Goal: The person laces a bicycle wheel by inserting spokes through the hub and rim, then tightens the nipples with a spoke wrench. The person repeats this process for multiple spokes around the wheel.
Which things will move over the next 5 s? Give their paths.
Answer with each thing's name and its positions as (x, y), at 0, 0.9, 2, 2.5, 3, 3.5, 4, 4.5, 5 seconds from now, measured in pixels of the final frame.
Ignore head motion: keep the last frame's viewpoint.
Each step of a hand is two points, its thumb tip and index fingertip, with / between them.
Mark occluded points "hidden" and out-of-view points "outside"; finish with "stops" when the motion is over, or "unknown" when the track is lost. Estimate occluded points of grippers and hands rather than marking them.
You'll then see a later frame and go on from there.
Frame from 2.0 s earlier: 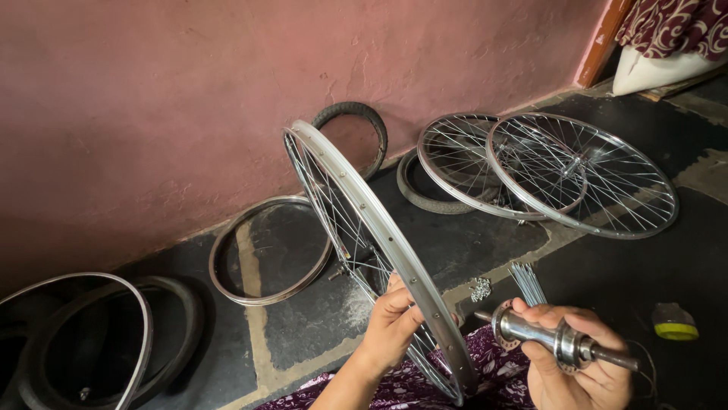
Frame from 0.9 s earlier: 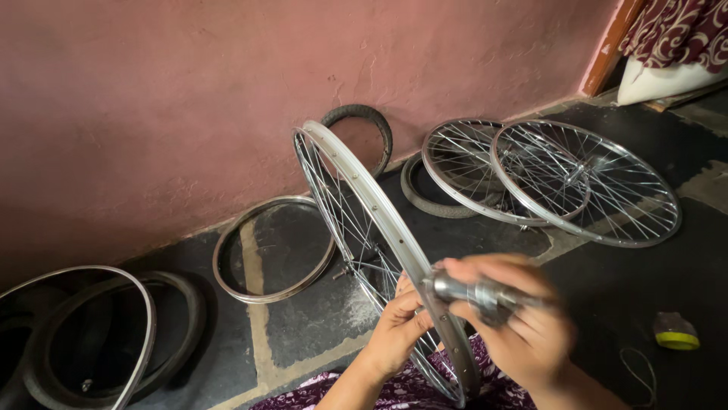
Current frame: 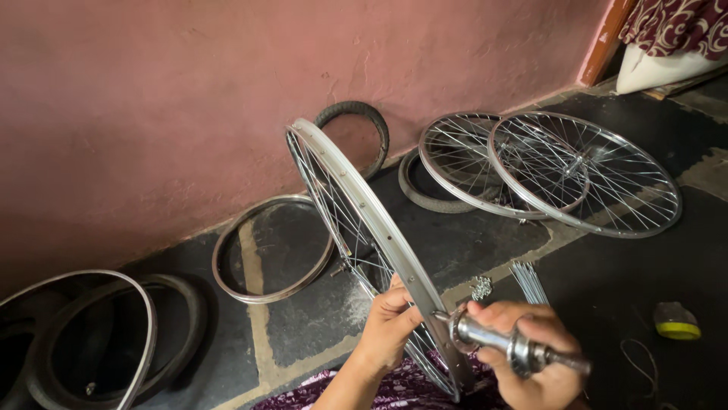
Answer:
partly laced bicycle wheel with black hub: (371, 253) (358, 250) (287, 262) (291, 252) (304, 249) (315, 244) (316, 251) (321, 250) (331, 252)
silver wheel hub with axle: (503, 343) (520, 278) (485, 253) (497, 221) stops
left hand: (432, 311)/(436, 306) (456, 334)/(405, 287) (212, 372)/(210, 328) (224, 361)/(216, 316) (237, 335)/(238, 288) (256, 313)/(257, 271) (268, 350)/(266, 307) (290, 378)/(272, 334) (310, 366)/(263, 329)
right hand: (500, 359)/(530, 329) (509, 279)/(510, 261) (483, 260)/(478, 251) (362, 309)/(347, 293) (338, 322)/(330, 321) (335, 219)/(320, 190) (345, 221)/(352, 230) (331, 234)/(328, 230) (334, 243)/(331, 242)

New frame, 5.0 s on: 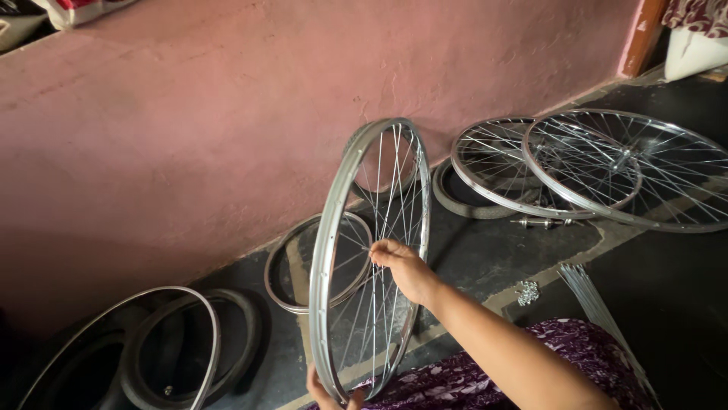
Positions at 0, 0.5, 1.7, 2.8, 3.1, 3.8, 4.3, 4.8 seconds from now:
partly laced bicycle wheel with black hub: (371, 262) (367, 267) (348, 269) (403, 257) (418, 258) (415, 265) stops
left hand: (358, 373)/(312, 336) (349, 292)/(353, 266) (305, 369)/(307, 322) (459, 315)/(450, 286) (449, 301)/(462, 296) (455, 307)/(460, 310) (449, 305)/(455, 303) (453, 308)/(462, 302)
right hand: (374, 253)/(371, 253) (370, 269)/(363, 266) (507, 301)/(506, 301) (455, 409)/(454, 409) outside unknown

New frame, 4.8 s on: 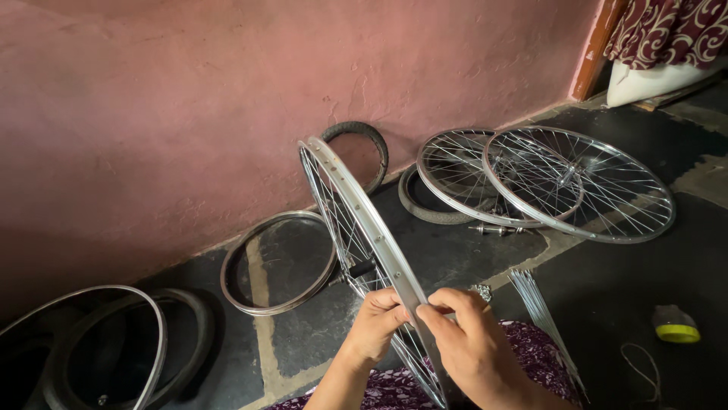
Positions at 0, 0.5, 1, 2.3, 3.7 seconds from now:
right hand: (429, 322)/(422, 304) (420, 323)/(418, 304) (417, 321)/(417, 301) (433, 386)/(455, 358) (427, 384)/(445, 360)

